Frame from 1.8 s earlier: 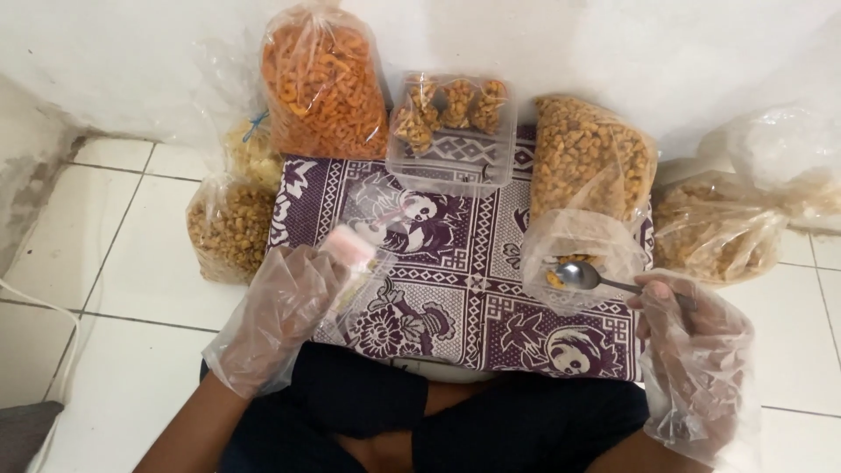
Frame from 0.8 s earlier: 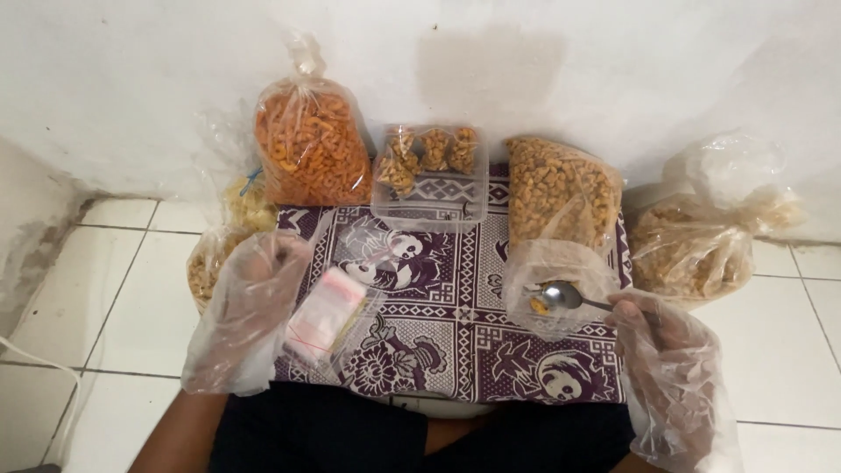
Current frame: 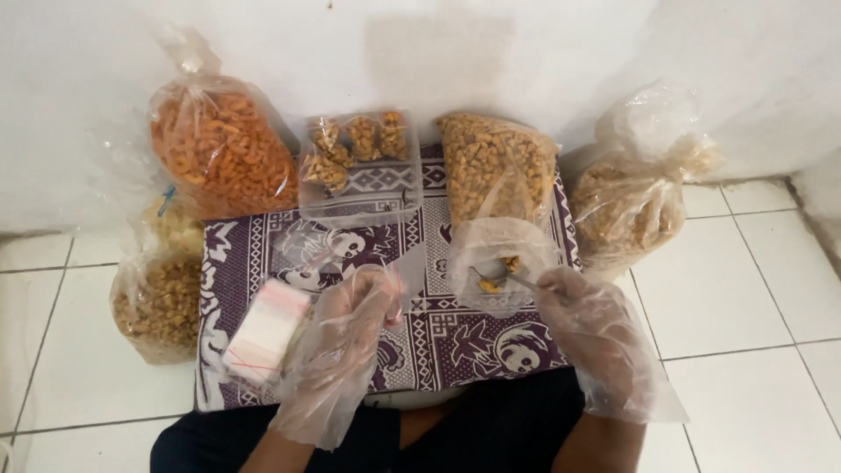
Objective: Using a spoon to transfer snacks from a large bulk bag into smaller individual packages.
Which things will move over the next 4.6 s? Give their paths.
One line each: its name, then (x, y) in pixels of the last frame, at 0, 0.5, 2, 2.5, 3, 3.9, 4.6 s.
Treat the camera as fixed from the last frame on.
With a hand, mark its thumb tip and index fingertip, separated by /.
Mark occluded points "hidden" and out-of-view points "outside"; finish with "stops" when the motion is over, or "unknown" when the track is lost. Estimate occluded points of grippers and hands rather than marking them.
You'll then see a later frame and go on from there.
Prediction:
metal spoon: (518, 279) (493, 275) (493, 275) (493, 275) (493, 275) hidden hidden
small clear zip bag: (405, 273) (429, 292) (452, 310) (462, 310) (463, 302) (464, 307) (456, 309)
left hand: (392, 288)/(386, 311) (432, 308)/(423, 329) (478, 327)/(456, 286) (480, 320)/(467, 301) (466, 317)/(456, 278) (480, 326)/(471, 287) (464, 307)/(455, 312)
right hand: (550, 294)/(539, 290) (492, 314)/(490, 301) (470, 304)/(463, 322) (478, 301)/(470, 305) (474, 313)/(470, 322) (452, 308)/(446, 296) (452, 321)/(442, 290)

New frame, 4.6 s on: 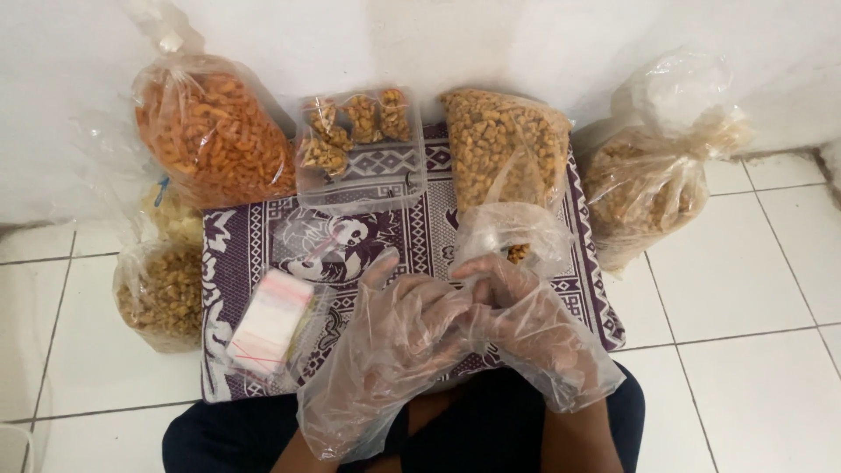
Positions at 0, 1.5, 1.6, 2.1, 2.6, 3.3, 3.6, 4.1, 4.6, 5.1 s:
metal spoon: hidden (505, 284) (502, 282) (537, 261) (536, 279) (537, 285) (538, 277) (539, 276) (541, 302) (518, 305)
small clear zip bag: (465, 302) (389, 293) (388, 297) (380, 294) (396, 303) (459, 318) stops
left hand: (473, 301)/(464, 307) (414, 290)/(391, 260) (414, 291)/(391, 260) (409, 303)/(385, 267) (418, 305)/(409, 288) (473, 309)/(482, 312) (463, 300)/(486, 317) (488, 324)/(462, 277) (488, 319)/(457, 274) (485, 310)/(439, 277)
right hand: (461, 315)/(450, 281) (510, 331)/(520, 332) (520, 320)/(520, 326) (542, 268)/(537, 270) (557, 284)/(551, 287) (572, 278)/(563, 283) (586, 267)/(573, 274) (593, 273)/(577, 274) (602, 290)/(587, 296) (563, 299)/(552, 301)

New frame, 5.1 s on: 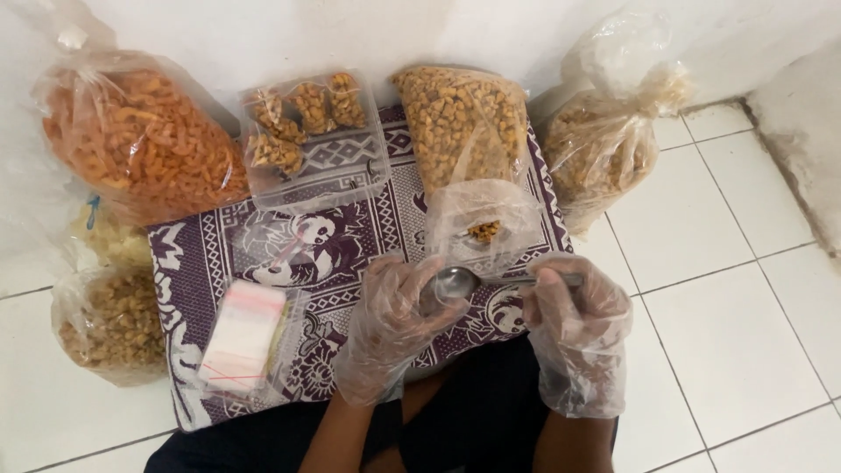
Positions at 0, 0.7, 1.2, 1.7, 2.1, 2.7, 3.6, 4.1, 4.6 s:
metal spoon: (499, 280) (505, 232) (509, 237) (527, 248) (512, 279) (519, 245) (516, 252) (499, 285) (502, 290)
left hand: (467, 289)/(418, 263) (463, 291)/(447, 271) (463, 295)/(442, 262) (458, 293)/(458, 278) (465, 297)/(430, 259) (449, 285)/(439, 269) (451, 284)/(462, 280) (463, 290)/(441, 273) (458, 296)/(456, 281)
right hand: (543, 268)/(532, 271) (526, 239)/(521, 233) (545, 232)/(529, 233) (584, 247)/(565, 244) (564, 261)/(546, 275) (555, 254)/(543, 255) (573, 241)/(557, 242) (546, 272)/(525, 279) (553, 296)/(534, 291)

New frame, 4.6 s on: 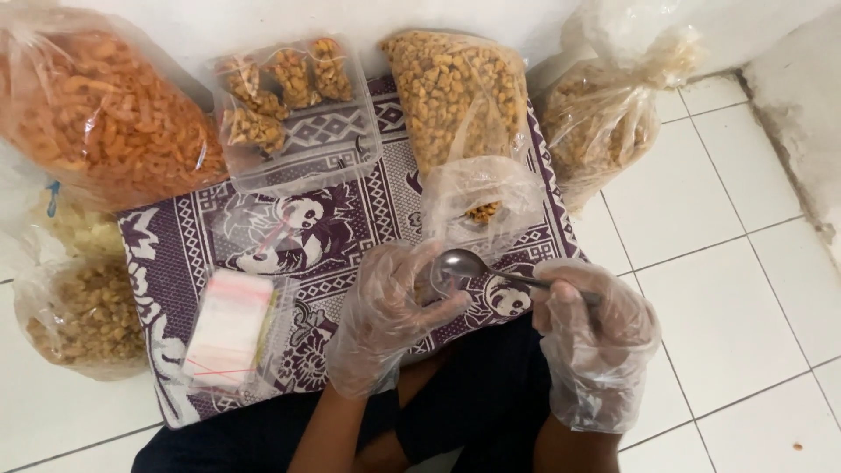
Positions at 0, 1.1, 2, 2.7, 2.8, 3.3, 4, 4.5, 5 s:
metal spoon: (507, 276) (512, 217) (515, 231) (527, 241) (527, 251) (517, 271) (511, 220) (509, 225) (524, 241)
left hand: (457, 281)/(456, 267) (473, 289)/(442, 247) (465, 283)/(452, 248) (470, 291)/(443, 245) (471, 292)/(444, 247) (462, 286)/(447, 260) (472, 294)/(437, 249) stops
right hand: (562, 283)/(541, 277) (542, 213)/(523, 218) (563, 223)/(545, 228) (594, 231)/(574, 235) (594, 237)/(575, 242) (578, 273)/(557, 269) (544, 218)/(530, 222) (552, 214)/(535, 223) (587, 230)/(567, 237)

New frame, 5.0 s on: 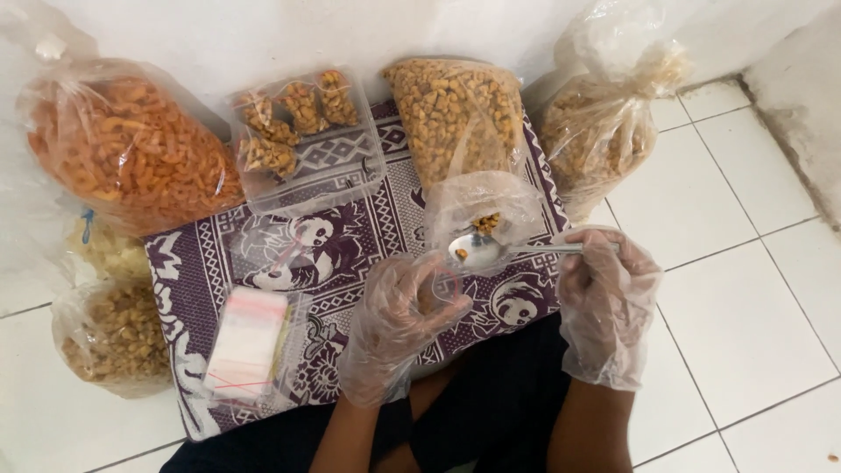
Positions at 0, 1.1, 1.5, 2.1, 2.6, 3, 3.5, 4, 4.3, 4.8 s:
metal spoon: (522, 248) (512, 244) (526, 246) (517, 256) (522, 247) (521, 271) (529, 248) (511, 225) (507, 233) (524, 257)
left hand: (477, 298)/(440, 254) (466, 288)/(439, 258) (466, 292)/(436, 255) (446, 282)/(451, 276) (481, 295)/(447, 254) (455, 278)/(461, 271) (433, 274)/(472, 287) (430, 274)/(472, 289) (466, 292)/(443, 260) (471, 292)/(442, 256)
right hand: (582, 236)/(563, 242) (558, 231)/(542, 241) (569, 234)/(550, 245) (556, 242)/(544, 254) (575, 230)/(556, 241) (591, 250)/(565, 262) (589, 254)/(567, 253) (541, 223)/(524, 228) (547, 222)/(535, 228) (592, 242)/(568, 251)

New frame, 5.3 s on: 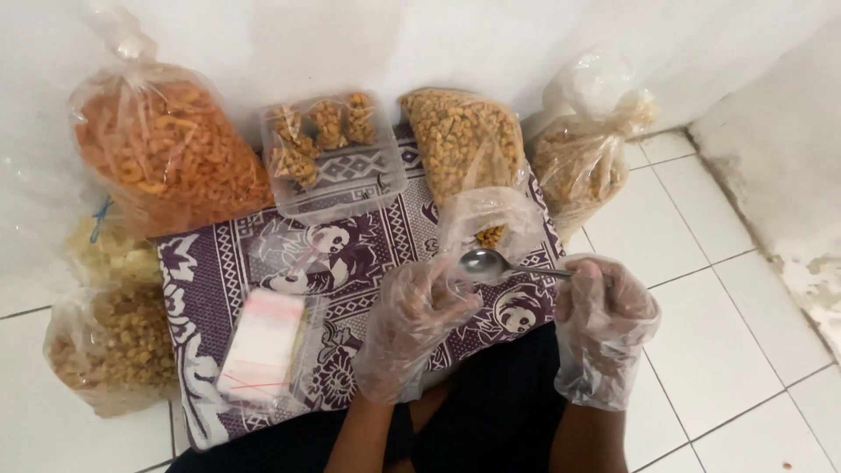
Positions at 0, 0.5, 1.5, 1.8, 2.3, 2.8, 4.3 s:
metal spoon: (524, 269) (505, 233) (519, 237) (517, 241) (531, 259) (507, 282) (538, 248)
small clear zip bag: (453, 289) (437, 297) (442, 293) (444, 296) (445, 296) (442, 296) (440, 290)
left hand: (466, 280)/(463, 265) (470, 308)/(440, 264) (470, 302)/(447, 258) (470, 301)/(449, 264) (474, 306)/(453, 266) (473, 307)/(449, 264) (477, 298)/(452, 255)
right hand: (586, 260)/(565, 267) (536, 231)/(523, 242) (554, 225)/(540, 238) (555, 230)/(545, 239) (595, 243)/(579, 254) (563, 272)/(543, 278) (558, 248)/(547, 245)

